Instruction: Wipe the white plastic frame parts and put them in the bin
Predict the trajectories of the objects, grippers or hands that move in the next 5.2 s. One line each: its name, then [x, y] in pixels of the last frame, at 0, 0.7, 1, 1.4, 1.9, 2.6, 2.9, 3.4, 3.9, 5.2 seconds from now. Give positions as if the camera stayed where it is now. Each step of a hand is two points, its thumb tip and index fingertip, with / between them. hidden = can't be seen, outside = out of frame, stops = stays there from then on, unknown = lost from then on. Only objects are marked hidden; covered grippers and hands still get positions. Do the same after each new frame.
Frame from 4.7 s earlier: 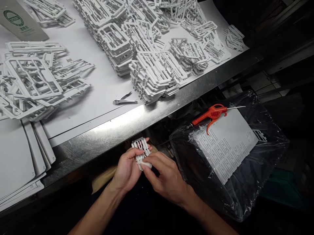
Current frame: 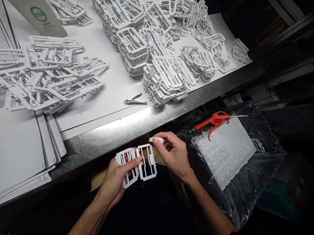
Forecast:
white wiping cloth: [157, 140] [161, 150] [156, 161] [162, 165] [162, 161] [161, 143] [165, 145] [160, 158] [161, 163] [149, 168]
stack of white plastic frames: [127, 167] [130, 158] [133, 154] [135, 154] [138, 154] [146, 162] [146, 160] [146, 156] [145, 154] [145, 150]
white plastic frame: [147, 162] [148, 153] [150, 147] [150, 147] [141, 152] [148, 161] [150, 159] [148, 154] [148, 153] hidden
left hand: [142, 157]/[142, 151] [144, 149]/[144, 146] [146, 147]/[144, 144] [145, 144]/[145, 144] [138, 140]/[150, 139] [144, 150]/[153, 152] [145, 148]/[155, 148] [147, 144]/[154, 145] [150, 146]/[154, 143] [151, 143]/[154, 139]
right hand: [157, 140]/[155, 138] [161, 150]/[158, 149] [156, 163]/[151, 162] [162, 154]/[160, 158] [154, 158]/[154, 156] [160, 144]/[156, 143] [165, 145]/[162, 143] [159, 160]/[154, 158] [160, 163]/[157, 161] [152, 169]/[146, 168]

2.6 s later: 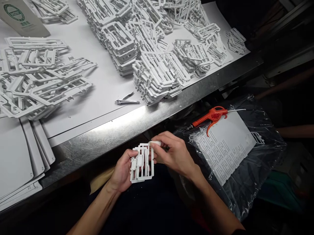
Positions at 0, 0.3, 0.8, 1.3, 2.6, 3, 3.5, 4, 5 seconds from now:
white wiping cloth: [156, 143] [160, 145] [155, 158] [156, 164] [144, 170] [144, 170] [110, 132] [101, 133] [79, 135]
stack of white plastic frames: [141, 163] [142, 162] [142, 157] [140, 155] [141, 151] [143, 152] [99, 192] outside [14, 124]
white plastic frame: [144, 162] [146, 160] [144, 155] [143, 154] hidden hidden hidden hidden hidden
white plastic frame: [64, 90] [64, 90] [64, 90] [64, 90] [64, 90] [64, 90] [64, 90] [62, 91] [63, 119]
left hand: [139, 151]/[149, 152] [140, 149]/[151, 148] [142, 144]/[150, 145] [146, 146]/[150, 144] [147, 144]/[150, 140] [141, 140]/[149, 138] [100, 167]/[116, 152] outside/[21, 133] [43, 104]/[47, 96]
right hand: [155, 144]/[151, 143] [160, 145]/[157, 143] [154, 161]/[149, 159] [156, 164]/[152, 162] [147, 171]/[141, 170] [147, 170]/[141, 169] [107, 124]/[105, 120] [64, 102]/[56, 92] [78, 136]/[68, 135]

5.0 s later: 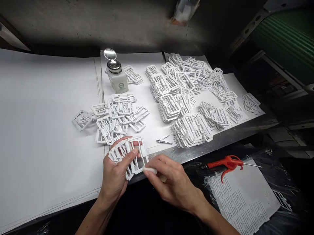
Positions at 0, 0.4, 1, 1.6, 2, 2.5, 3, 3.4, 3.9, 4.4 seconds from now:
white wiping cloth: [150, 170] [163, 159] [153, 173] [152, 176] [156, 171] [154, 164] [156, 164] [152, 167] [159, 167] [161, 163]
stack of white plastic frames: [124, 157] [125, 154] [128, 156] [132, 159] [130, 161] [130, 160] [132, 159] stops
left hand: [138, 149]/[135, 140] [139, 146]/[136, 138] [141, 147]/[139, 140] [130, 144]/[142, 139] [131, 145]/[139, 142] stops
right hand: [150, 171]/[145, 169] [161, 160]/[160, 155] [151, 164]/[152, 169] [151, 167]/[150, 172] [153, 169]/[153, 168] [153, 164]/[149, 163] [155, 166]/[151, 165] [151, 172]/[147, 167] [159, 170]/[155, 168] [161, 164]/[156, 162]

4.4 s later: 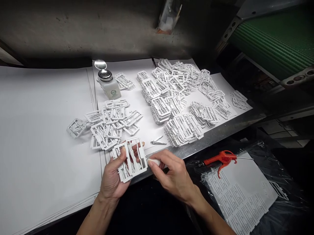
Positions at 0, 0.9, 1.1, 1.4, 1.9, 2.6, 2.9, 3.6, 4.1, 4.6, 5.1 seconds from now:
white wiping cloth: [154, 163] [150, 172] [153, 154] [145, 142] [152, 141] [140, 168] [137, 164] [145, 167] [145, 146] [151, 155] [146, 176]
stack of white plastic frames: [128, 161] [128, 160] [130, 162] [132, 165] [131, 164] [129, 164] [129, 164] [131, 160] [136, 170] [135, 164] [133, 161]
white plastic frame: [137, 156] [137, 155] [138, 158] [140, 162] [139, 161] hidden hidden hidden hidden hidden hidden
left hand: [127, 148]/[135, 143] [128, 147]/[134, 142] [129, 149]/[135, 143] [132, 151]/[135, 145] [132, 151]/[135, 143] [131, 150]/[136, 144] [130, 150]/[137, 147] [142, 153]/[139, 144] [136, 158]/[143, 153] [134, 152]/[140, 148] [134, 150]/[141, 146]
right hand: [153, 164]/[149, 162] [149, 174]/[143, 171] [154, 159]/[148, 152] [144, 143]/[141, 140] [149, 140]/[146, 139] [138, 165]/[134, 163] [137, 165]/[133, 163] [147, 175]/[151, 177] [144, 147]/[144, 144] [149, 158]/[146, 155] [145, 176]/[143, 178]

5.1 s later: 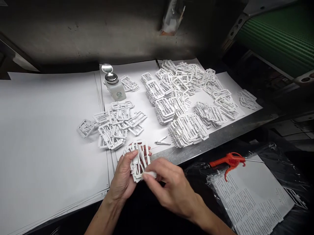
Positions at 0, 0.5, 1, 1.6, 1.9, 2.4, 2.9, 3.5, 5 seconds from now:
white wiping cloth: [150, 175] [159, 176] [141, 161] [139, 129] [151, 182] [151, 164] [141, 145] [143, 173] [144, 187]
stack of white plastic frames: [137, 161] [140, 162] [107, 174] [106, 173] [116, 170] [125, 172] [125, 174] [124, 168] [127, 167]
white plastic frame: [137, 119] [137, 119] [137, 119] [139, 118] [133, 159] [129, 166] [129, 170] [130, 160] [131, 164]
left hand: [138, 150]/[145, 146] [129, 144]/[146, 141] [105, 159]/[112, 146] [108, 157]/[112, 145] [119, 156]/[126, 144] [118, 157]/[131, 153] [121, 160]/[130, 154] [120, 153]/[131, 147] [118, 155]/[129, 147]
right hand: [149, 175]/[147, 177] [155, 163]/[157, 169] [134, 147]/[138, 149] [136, 122]/[138, 128] [138, 166]/[141, 172] [150, 156]/[149, 160] [139, 147]/[136, 145] [142, 173]/[139, 172] [145, 173]/[144, 177]

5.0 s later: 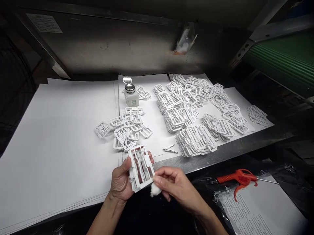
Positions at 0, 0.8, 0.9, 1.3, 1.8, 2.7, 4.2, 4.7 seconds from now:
white wiping cloth: [156, 189] [152, 160] [156, 174] [154, 163] [157, 183] [163, 191] outside [106, 232]
stack of white plastic frames: [140, 168] [140, 169] [139, 168] [140, 169] [139, 165] [140, 167] outside hidden
white plastic frame: [142, 166] [142, 167] [141, 165] [143, 166] [142, 163] [151, 162] hidden hidden
left hand: [133, 156]/[143, 150] [135, 154]/[143, 149] [134, 154]/[142, 147] [135, 155]/[143, 146] [135, 152]/[143, 148] [137, 154]/[143, 147] outside unknown
right hand: [157, 175]/[155, 181] [154, 163]/[150, 160] [156, 174]/[151, 173] [156, 168]/[151, 165] [155, 181]/[151, 181] [159, 173]/[164, 185] outside [91, 230]/[106, 207]

